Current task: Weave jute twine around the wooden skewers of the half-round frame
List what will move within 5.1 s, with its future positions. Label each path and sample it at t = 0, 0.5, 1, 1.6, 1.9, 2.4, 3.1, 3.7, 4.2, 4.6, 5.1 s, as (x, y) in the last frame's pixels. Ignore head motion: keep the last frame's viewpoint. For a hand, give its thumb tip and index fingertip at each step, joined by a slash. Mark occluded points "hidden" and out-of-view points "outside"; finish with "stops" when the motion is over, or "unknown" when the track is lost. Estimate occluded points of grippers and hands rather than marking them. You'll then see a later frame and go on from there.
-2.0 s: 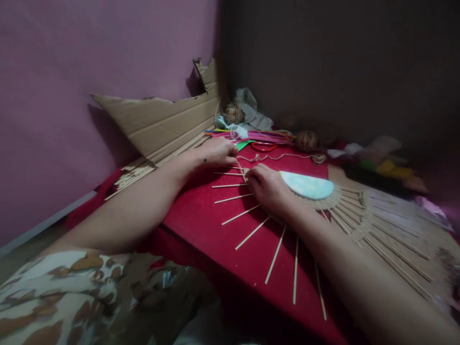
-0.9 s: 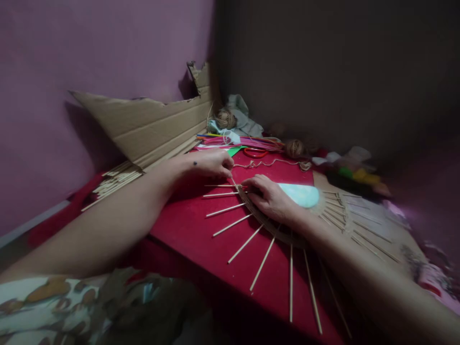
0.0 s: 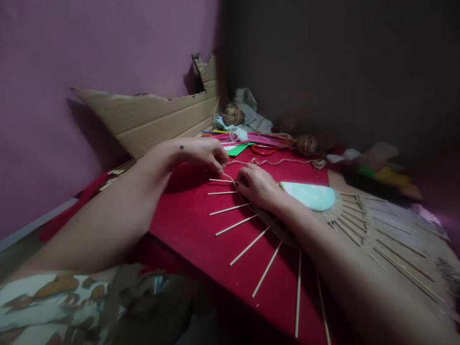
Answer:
length of jute twine: (229, 177) (222, 187) (240, 167) (239, 169) (249, 164) (246, 171) (251, 163) (239, 180) (224, 182) stops
left hand: (222, 175)/(214, 173) (207, 179)/(202, 180) (238, 164)/(231, 167) (238, 160)/(233, 162) (248, 159)/(244, 161) (243, 173)/(240, 173) (249, 174)/(243, 179) (242, 182)/(233, 184) (217, 185)/(206, 190) (211, 186)/(202, 187) (205, 177)/(199, 183)
right hand: (238, 184)/(239, 185) (241, 181)/(239, 184) (247, 183)/(242, 181) (243, 186)/(242, 187) (242, 183)/(241, 178) (252, 166)/(250, 171) (249, 169)/(246, 164) (246, 184)/(238, 183) (246, 182)/(239, 184) (248, 183)/(240, 184) (238, 182)/(238, 183)

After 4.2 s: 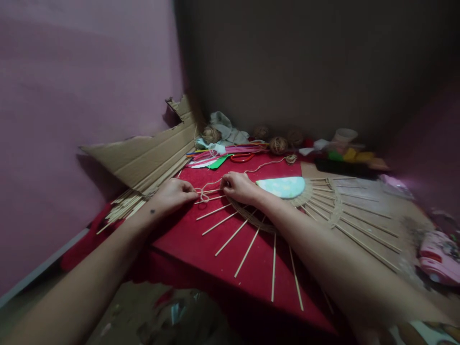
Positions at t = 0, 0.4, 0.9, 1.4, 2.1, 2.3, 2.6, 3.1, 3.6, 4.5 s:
length of jute twine: (208, 193) (207, 192) (205, 192) (207, 187) (212, 184) (210, 182) (211, 184) (213, 186) (213, 181) (219, 183)
left hand: (202, 196)/(194, 202) (197, 198)/(191, 201) (191, 192)/(187, 197) (187, 198)/(189, 192) (192, 197)/(190, 189) (190, 193)/(183, 185) (182, 196)/(179, 188) (186, 194)/(180, 183) (181, 195)/(176, 179) (213, 164)/(208, 138)
right hand: (227, 189)/(222, 192) (228, 189)/(222, 191) (219, 190)/(221, 191) (221, 180)/(224, 183) (226, 176)/(229, 180) (226, 176)/(229, 180) (225, 177)/(230, 180) (226, 177)/(229, 180) (228, 177)/(229, 181) (228, 182)/(228, 185)

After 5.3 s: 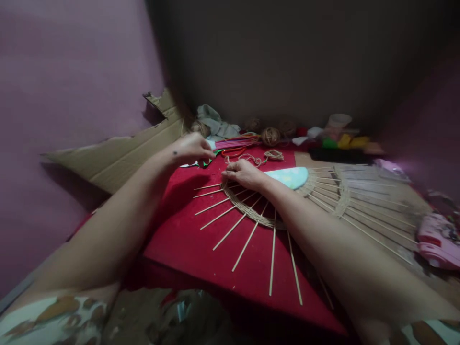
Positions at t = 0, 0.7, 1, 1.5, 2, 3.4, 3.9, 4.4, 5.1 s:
length of jute twine: (227, 161) (237, 160) (247, 169) (249, 170) (251, 172) (279, 155) (304, 103) (278, 145) (238, 208)
left hand: (215, 160)/(212, 161) (227, 181)/(222, 185) (229, 180)/(224, 184) (230, 178)/(226, 181) (228, 187)/(227, 187) (236, 198)/(233, 196) stops
right hand: (222, 173)/(226, 182) (231, 157)/(235, 172) (240, 177)/(242, 190) (240, 180)/(242, 195) (240, 185)/(245, 203) (296, 130)/(294, 135) outside/(347, 27) unknown

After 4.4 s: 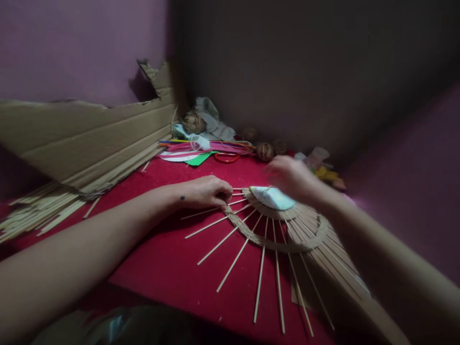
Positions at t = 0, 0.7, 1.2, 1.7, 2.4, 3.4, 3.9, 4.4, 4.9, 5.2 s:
length of jute twine: (279, 166) (231, 222) (216, 221) (210, 212) (199, 218) (255, 227) (256, 227) (255, 230) stops
left hand: (227, 209)/(224, 207) (228, 210)/(225, 206) (226, 209)/(226, 207) (226, 210)/(226, 208) (225, 209)/(225, 208) (229, 209)/(226, 207) (226, 193)/(225, 191) (230, 206)/(228, 203) (220, 191)/(215, 190) (222, 190)/(216, 190)

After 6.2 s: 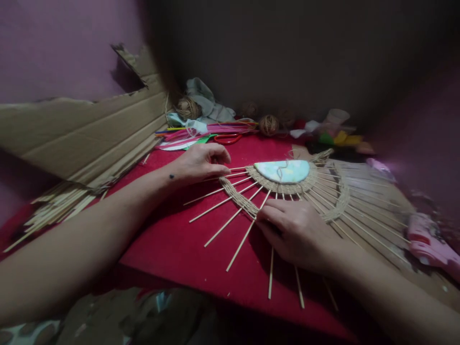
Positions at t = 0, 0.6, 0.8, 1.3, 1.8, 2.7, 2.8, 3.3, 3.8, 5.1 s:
half-round wooden skewer frame: (281, 190) (279, 191) (279, 191) (280, 191) (280, 194) (278, 199) (279, 199) (280, 199) (279, 198) (283, 192)
length of jute twine: (257, 213) (255, 217) (251, 216) (253, 219) (247, 230) (233, 243) (235, 238) (235, 238) (238, 236) (285, 212)
left hand: (231, 174)/(227, 169) (243, 200)/(243, 205) (240, 191)/(241, 192) (249, 213)/(251, 218) (247, 212)/(247, 221) (245, 213)/(245, 219) (245, 214)/(246, 219) (244, 213)/(245, 218) (244, 213)/(246, 218) (224, 175)/(226, 161)
right hand: (262, 218)/(263, 226) (266, 225)/(263, 228) (266, 225)/(263, 230) (267, 229)/(264, 232) (259, 248)/(254, 254) (231, 301)/(241, 308) (229, 299)/(238, 306) (229, 301)/(236, 302) (249, 286)/(258, 284) (291, 210)/(295, 218)

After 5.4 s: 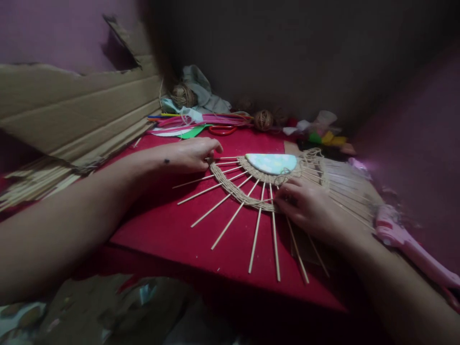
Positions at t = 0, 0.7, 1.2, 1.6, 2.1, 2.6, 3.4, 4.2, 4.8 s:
half-round wooden skewer frame: (270, 182) (251, 176) (252, 176) (252, 177) (252, 178) stops
length of jute twine: (272, 200) (250, 200) (244, 208) (246, 209) (232, 229) (228, 235) (230, 227) (233, 227) (278, 195)
left hand: (210, 165)/(222, 155) (231, 189)/(228, 190) (236, 199)/(227, 193) (238, 202)/(225, 193) (235, 202)/(227, 192) (235, 201)/(228, 193) (234, 200)/(227, 194) stops
right hand: (278, 198)/(277, 204) (254, 198)/(254, 203) (253, 209)/(253, 214) (256, 211)/(256, 217) (246, 253)/(238, 261) (236, 290)/(243, 291) (236, 302)/(235, 289) (248, 292)/(237, 278) (281, 194)/(282, 196)

